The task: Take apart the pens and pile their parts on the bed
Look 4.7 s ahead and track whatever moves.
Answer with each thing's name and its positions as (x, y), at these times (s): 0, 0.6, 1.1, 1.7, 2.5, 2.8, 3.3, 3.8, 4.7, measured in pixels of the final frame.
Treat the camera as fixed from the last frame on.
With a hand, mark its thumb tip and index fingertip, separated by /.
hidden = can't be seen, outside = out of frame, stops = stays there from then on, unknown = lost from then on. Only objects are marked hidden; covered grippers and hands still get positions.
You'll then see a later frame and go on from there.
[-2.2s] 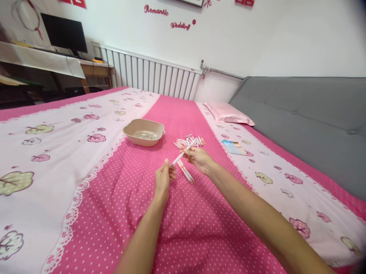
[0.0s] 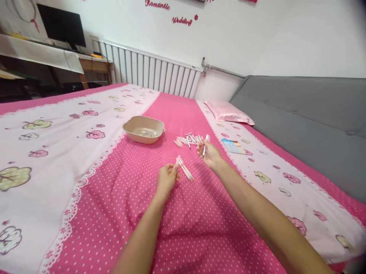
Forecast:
pale pink pen: (205, 146) (191, 143) hidden hidden hidden hidden hidden hidden hidden
pale pink pen: (186, 169) (186, 169) (187, 168) (186, 154) (185, 155) (184, 154) (186, 151) (185, 151) (187, 148)
left hand: (179, 164)/(178, 169) (180, 169)/(179, 170) (179, 171)/(180, 172) (184, 167)/(181, 167) (184, 164)/(178, 161) (173, 158)/(180, 170) (175, 159)/(180, 169) (179, 161)/(178, 162) (175, 158)/(178, 168)
right hand: (201, 142)/(199, 145) (189, 138)/(187, 138) (182, 173)/(189, 172) (178, 160)/(182, 160) (183, 153)/(182, 153) (184, 153)/(181, 151) (185, 150)/(183, 149) (183, 152)/(182, 150) (191, 144)/(189, 143)

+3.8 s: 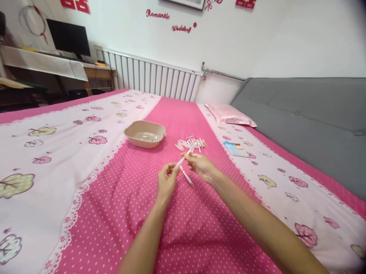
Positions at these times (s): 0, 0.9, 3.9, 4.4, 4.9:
left hand: (180, 166)/(179, 167) (176, 162)/(180, 173) (179, 175)/(179, 173) unknown
right hand: (184, 156)/(183, 155) (192, 149)/(190, 148) unknown

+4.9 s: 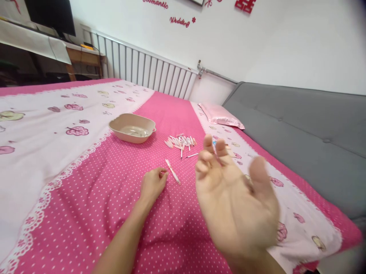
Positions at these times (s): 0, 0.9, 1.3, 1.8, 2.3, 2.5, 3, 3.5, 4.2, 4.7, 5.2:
peach-pink pen: (172, 170) (169, 171) (173, 162) (175, 161) (175, 160) (176, 158) (177, 157) (176, 158) (177, 157) (177, 154) (175, 161)
left hand: (166, 174)/(166, 171) (167, 176)/(165, 173) (174, 174)/(168, 171) (170, 173)/(169, 171) (167, 164)/(168, 167) (168, 167)/(165, 165) (169, 166)/(165, 163) (164, 163)/(167, 171) (165, 164)/(167, 169) (159, 161)/(164, 174) (168, 166)/(167, 176)
right hand: (259, 157)/(217, 141) (168, 173)/(172, 176) (168, 165)/(172, 167) (171, 160)/(174, 166) (175, 157)/(175, 157) (178, 156)/(177, 156) (178, 155)/(181, 155) (177, 156)/(179, 155) (176, 156)/(178, 156) (185, 151)/(186, 151) (173, 160)/(176, 162)

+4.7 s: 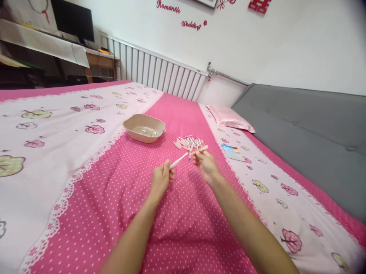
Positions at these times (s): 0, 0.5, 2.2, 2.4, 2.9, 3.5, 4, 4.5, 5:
bunch of blue pens: (228, 151) (228, 151) (228, 151) (228, 151) (227, 146) (228, 143) (199, 138) (193, 142) (205, 152)
left hand: (170, 160)/(174, 173) (178, 166)/(177, 175) (179, 169)/(175, 171) (192, 154)/(187, 157) (193, 135)/(187, 137) (191, 137)/(186, 139) (200, 136)/(200, 140) (196, 140)/(195, 142) (212, 150)/(208, 152)
right hand: (195, 152)/(197, 152) (183, 160)/(187, 162) (208, 146)/(211, 145) (225, 149)/(232, 148) (226, 151)/(232, 150) (230, 144)/(232, 145) (198, 144)/(196, 140) (200, 146)/(194, 150) (203, 136)/(202, 141)

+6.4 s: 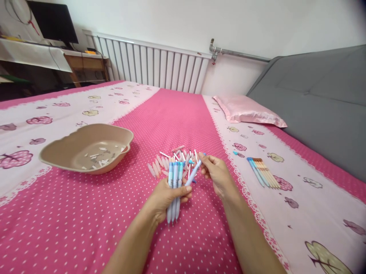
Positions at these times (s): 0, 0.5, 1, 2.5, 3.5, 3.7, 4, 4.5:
bunch of blue pens: (174, 191) (173, 189) hidden (163, 182) (177, 176) (168, 172) (165, 184) (161, 180)
blue pen: (193, 174) (194, 167) (195, 164) (194, 164) (199, 166) (199, 167) (195, 166) (190, 163)
right hand: (200, 152)/(200, 163) (192, 160)/(194, 166) (194, 158)/(195, 160) (194, 156)/(200, 164) (194, 155)/(203, 170) (195, 154)/(203, 170) (194, 156)/(198, 169) (193, 157)/(192, 162)

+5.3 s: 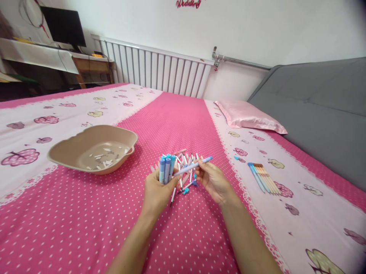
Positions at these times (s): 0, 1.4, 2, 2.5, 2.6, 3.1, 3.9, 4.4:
bunch of blue pens: (166, 171) (165, 171) (162, 172) (172, 187) (173, 189) (162, 179) (159, 176) (146, 170)
blue pen: (193, 166) (193, 165) (206, 160) (200, 166) (199, 167) hidden hidden hidden
blue pen with cyan top: hidden hidden hidden hidden (179, 185) (189, 166) (192, 166) (180, 169)
left hand: (182, 176)/(176, 173) (176, 173)/(171, 184) (172, 177)/(168, 177) (185, 190)/(184, 181) (186, 191)/(186, 183) (181, 178)/(175, 173) (177, 170)/(173, 174) (165, 166)/(162, 164)
right hand: (198, 160)/(198, 163) (199, 159)/(196, 159) (199, 161)/(198, 167) (185, 169)/(182, 172) (179, 175)/(176, 179) (194, 161)/(194, 162) (193, 163)/(193, 165) (191, 169)/(184, 173)

